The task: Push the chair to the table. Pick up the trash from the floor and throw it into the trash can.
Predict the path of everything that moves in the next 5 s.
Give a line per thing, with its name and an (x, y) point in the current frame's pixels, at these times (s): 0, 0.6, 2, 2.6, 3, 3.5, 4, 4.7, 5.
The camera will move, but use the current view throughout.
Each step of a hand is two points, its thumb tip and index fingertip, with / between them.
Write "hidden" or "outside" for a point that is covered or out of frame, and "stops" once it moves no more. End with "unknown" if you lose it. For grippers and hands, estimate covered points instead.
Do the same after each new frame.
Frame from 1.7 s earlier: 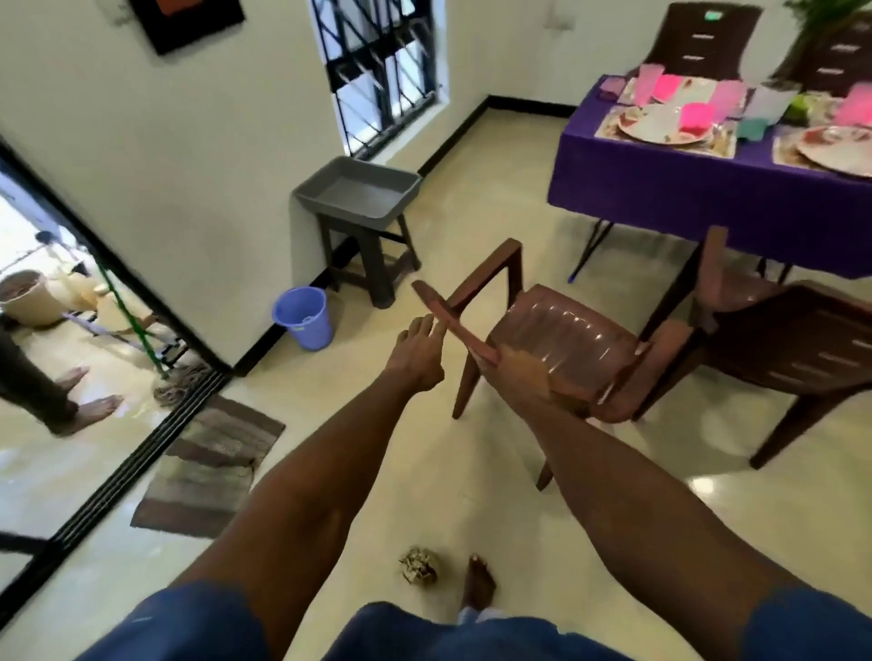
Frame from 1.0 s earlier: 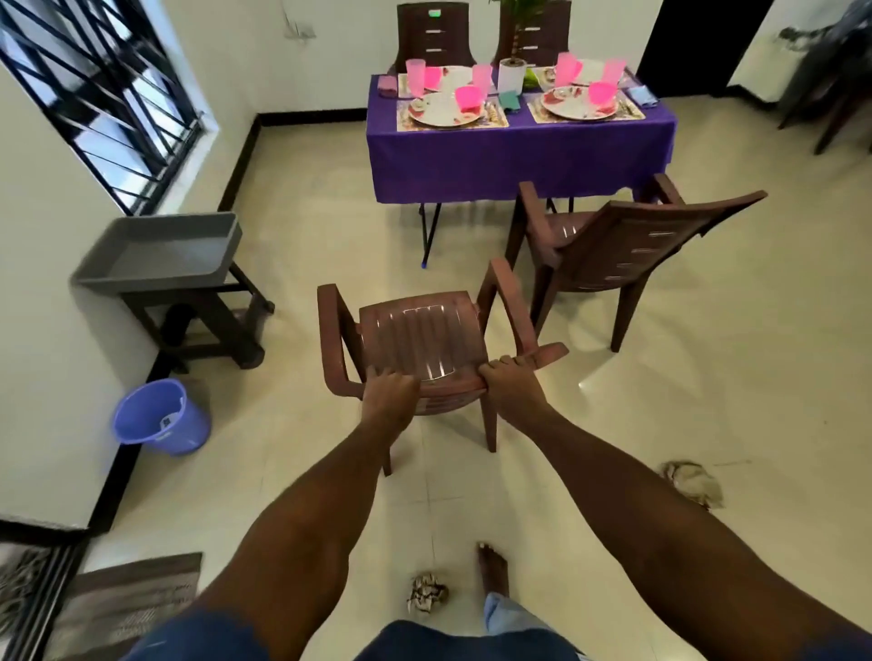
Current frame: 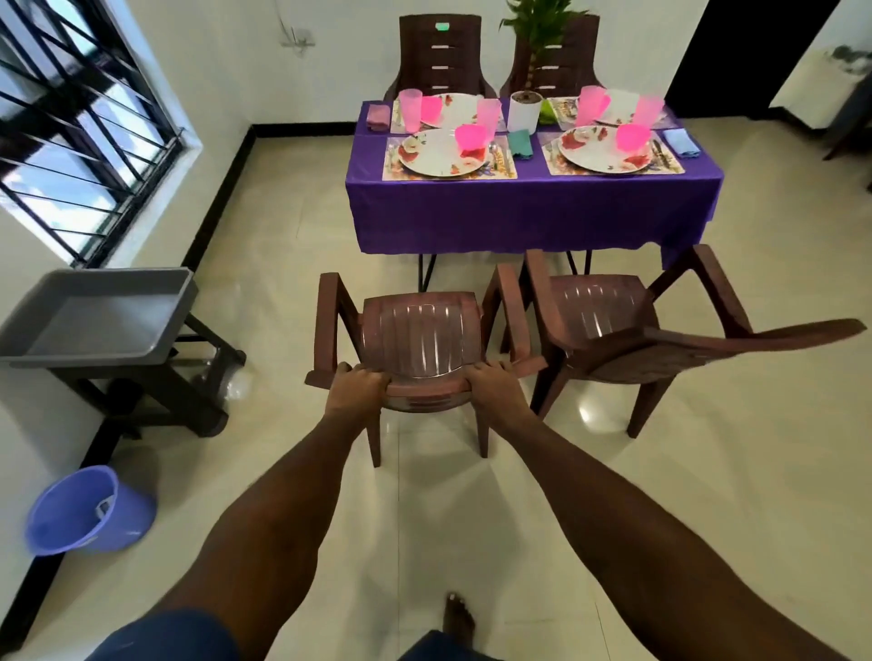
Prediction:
brown plastic armchair: (424, 354) (419, 302) (424, 327) stops
left hand: (377, 390)/(384, 385) (372, 351)/(373, 344) (343, 520)/(340, 515) outside outside outside outside outside outside
right hand: (472, 389)/(463, 379) (460, 333)/(454, 331) (418, 533)/(418, 529) outside outside outside outside outside outside

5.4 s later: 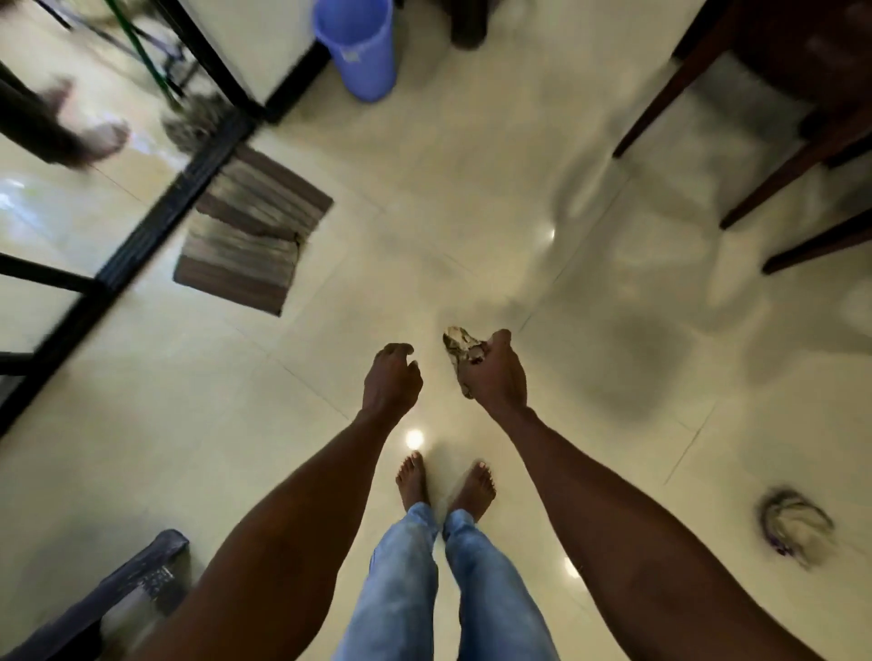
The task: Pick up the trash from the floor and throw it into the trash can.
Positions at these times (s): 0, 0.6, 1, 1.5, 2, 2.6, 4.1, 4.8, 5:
small crumpled brown paper ball: (463, 352) (363, 135) outside outside outside outside hidden hidden hidden
left hand: (411, 362)/(409, 346) (295, 170)/(310, 176) (219, 21)/(237, 31) outside outside outside (710, 371)/(694, 374) outside outside
right hand: (460, 358)/(487, 348) (371, 139)/(378, 140) outside outside outside outside (679, 458)/(669, 451) outside outside

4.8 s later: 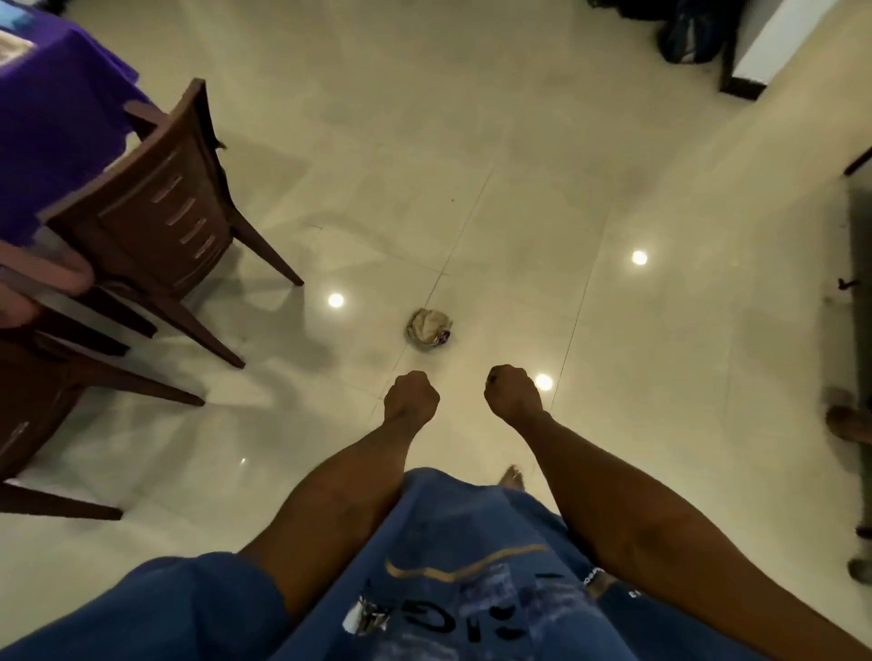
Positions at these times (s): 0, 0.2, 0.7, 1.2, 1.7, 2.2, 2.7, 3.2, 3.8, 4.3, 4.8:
crumpled brown and purple paper bag: (428, 328) (428, 328) (428, 328) (428, 328) (428, 328) (425, 329) (427, 310) (379, 317) (215, 533) outside outside
left hand: (422, 392)/(427, 395) (457, 355)/(457, 357) (453, 270)/(445, 277) (438, 264)/(440, 272) (448, 320)/(443, 327) (442, 342)/(436, 348) (442, 330)/(434, 337) (430, 335)/(420, 341) (280, 553)/(277, 547) outside outside
right hand: (499, 389)/(493, 392) (532, 333)/(528, 337) (507, 232)/(502, 238) (469, 226)/(465, 235) (449, 285)/(444, 288) (444, 323)/(435, 321) (431, 287)/(424, 292) (392, 284)/(396, 282) (231, 484)/(230, 498) outside outside

